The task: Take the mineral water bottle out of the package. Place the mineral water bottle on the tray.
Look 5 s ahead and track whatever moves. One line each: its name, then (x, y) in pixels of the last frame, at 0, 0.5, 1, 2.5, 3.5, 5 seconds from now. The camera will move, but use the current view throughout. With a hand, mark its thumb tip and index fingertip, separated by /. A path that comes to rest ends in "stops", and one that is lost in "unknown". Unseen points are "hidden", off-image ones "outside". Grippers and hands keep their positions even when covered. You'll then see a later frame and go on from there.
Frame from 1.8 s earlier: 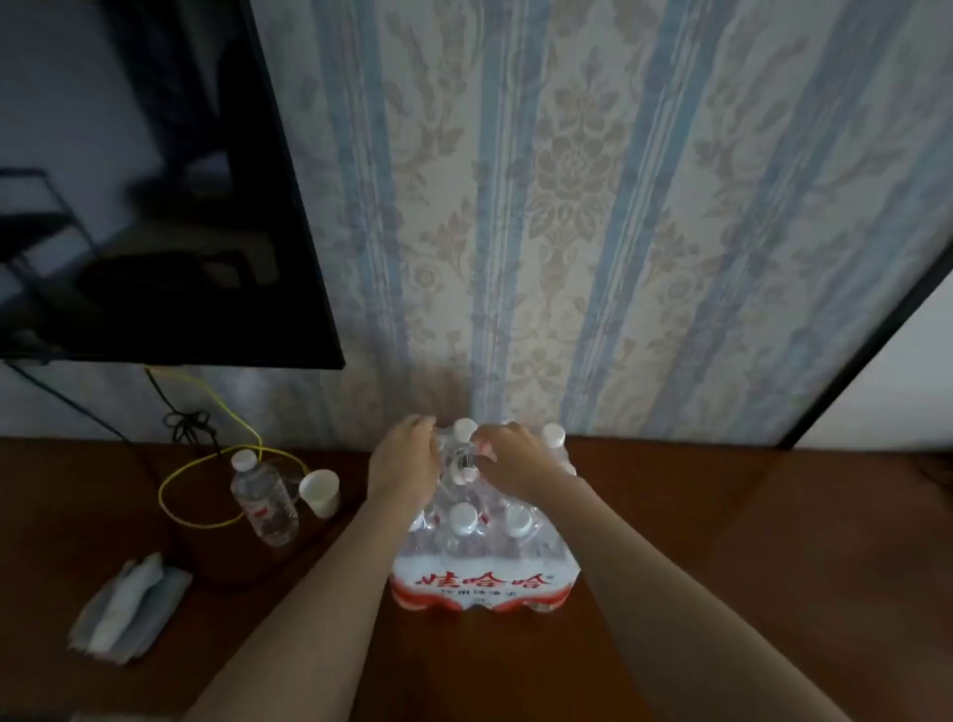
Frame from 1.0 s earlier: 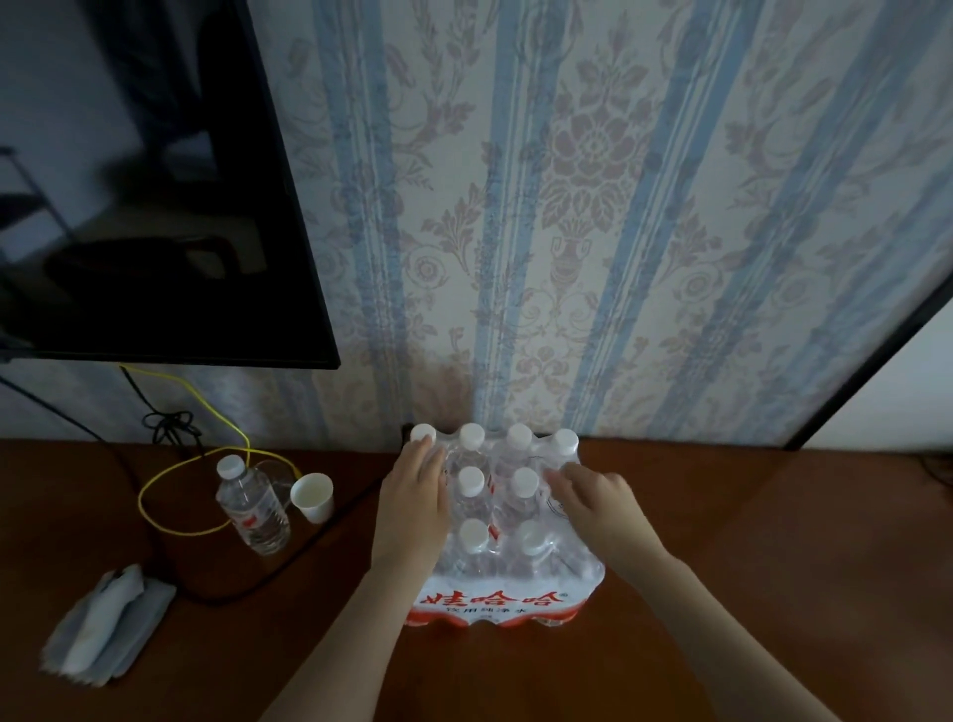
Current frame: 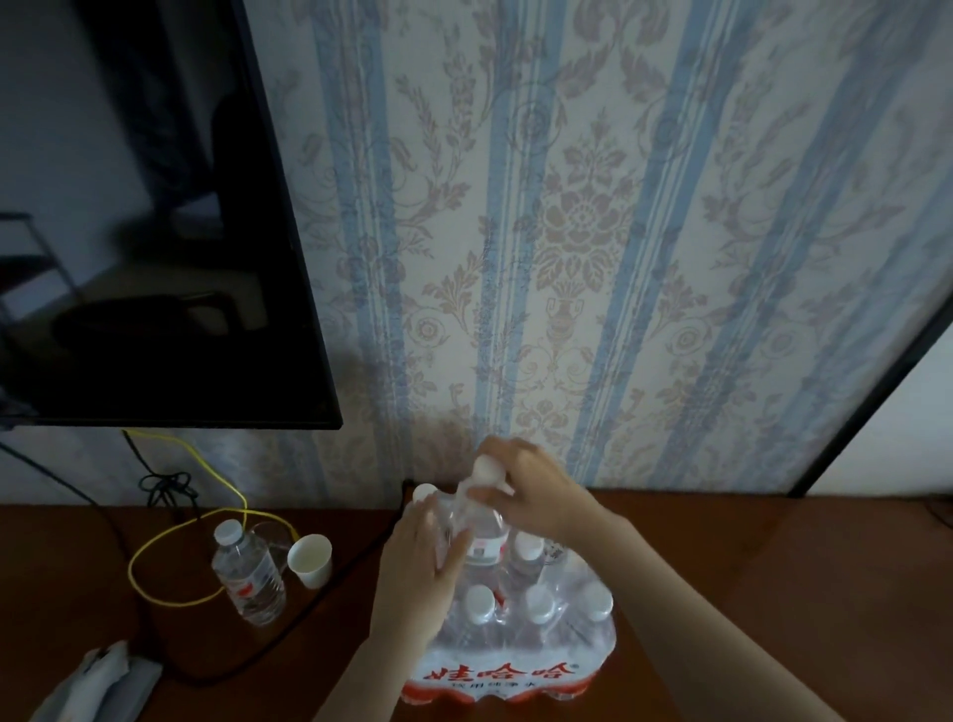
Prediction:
clear water bottle with white cap: (482, 529) (494, 437) (436, 436) (524, 445) outside outside
clear water bottle with white cap: (526, 563) (526, 563) (519, 551) (672, 498) outside outside
left hand: (473, 526)/(437, 490) (528, 471)/(487, 428) (476, 450)/(454, 429) (559, 454)/(536, 434) outside outside
right hand: (465, 487)/(477, 469) (505, 335)/(510, 318) (501, 567)/(528, 524) (691, 341)/(666, 352) outside outside

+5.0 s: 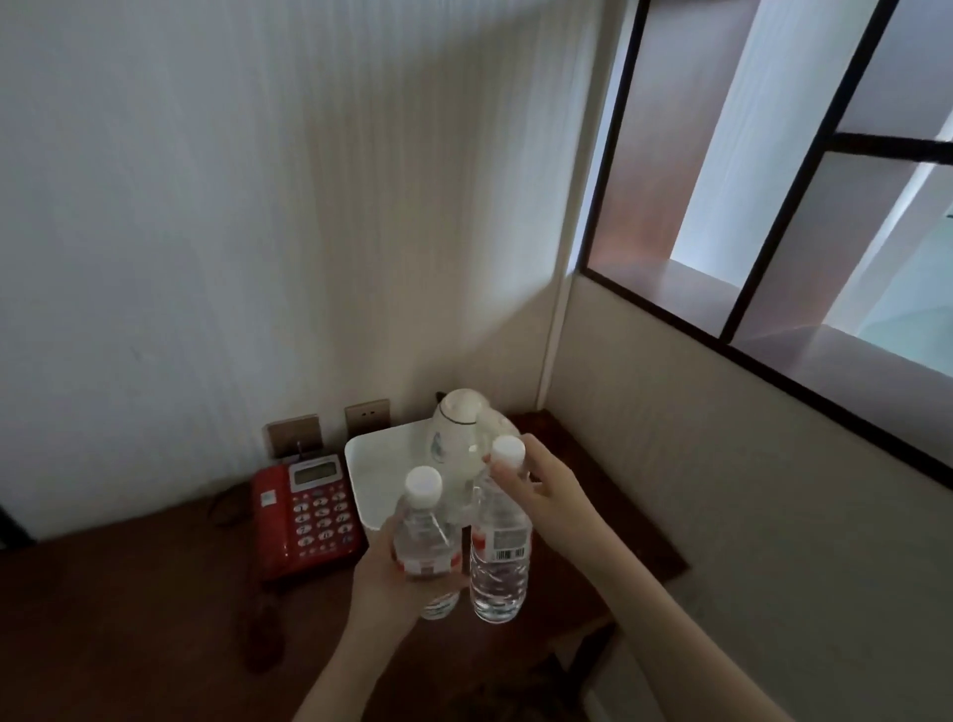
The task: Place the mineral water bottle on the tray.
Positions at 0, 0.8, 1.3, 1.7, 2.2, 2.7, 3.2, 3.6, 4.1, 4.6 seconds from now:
clear water bottle with white cap: (427, 546) (428, 555) (422, 563) (430, 549) (427, 566) (404, 472) (369, 430) stops
clear water bottle with white cap: (500, 536) (472, 535) (469, 536) (467, 541) (467, 551) (449, 455) (408, 415) stops
left hand: (465, 593)/(423, 524) (456, 580)/(426, 531) (461, 582)/(417, 544) (453, 537)/(415, 478) (439, 510)/(424, 503) (418, 414)/(398, 410) (367, 395)/(361, 379) (370, 400)/(357, 387) (351, 408)/(374, 393) (354, 397)/(354, 392)
right hand: (490, 465)/(489, 460) (464, 515)/(466, 502) (456, 521)/(460, 506) (448, 530)/(449, 490) (449, 514)/(456, 493) (428, 403)/(447, 394) (393, 384)/(406, 377) (388, 392)/(392, 383) (396, 401)/(378, 386) (386, 385)/(397, 385)

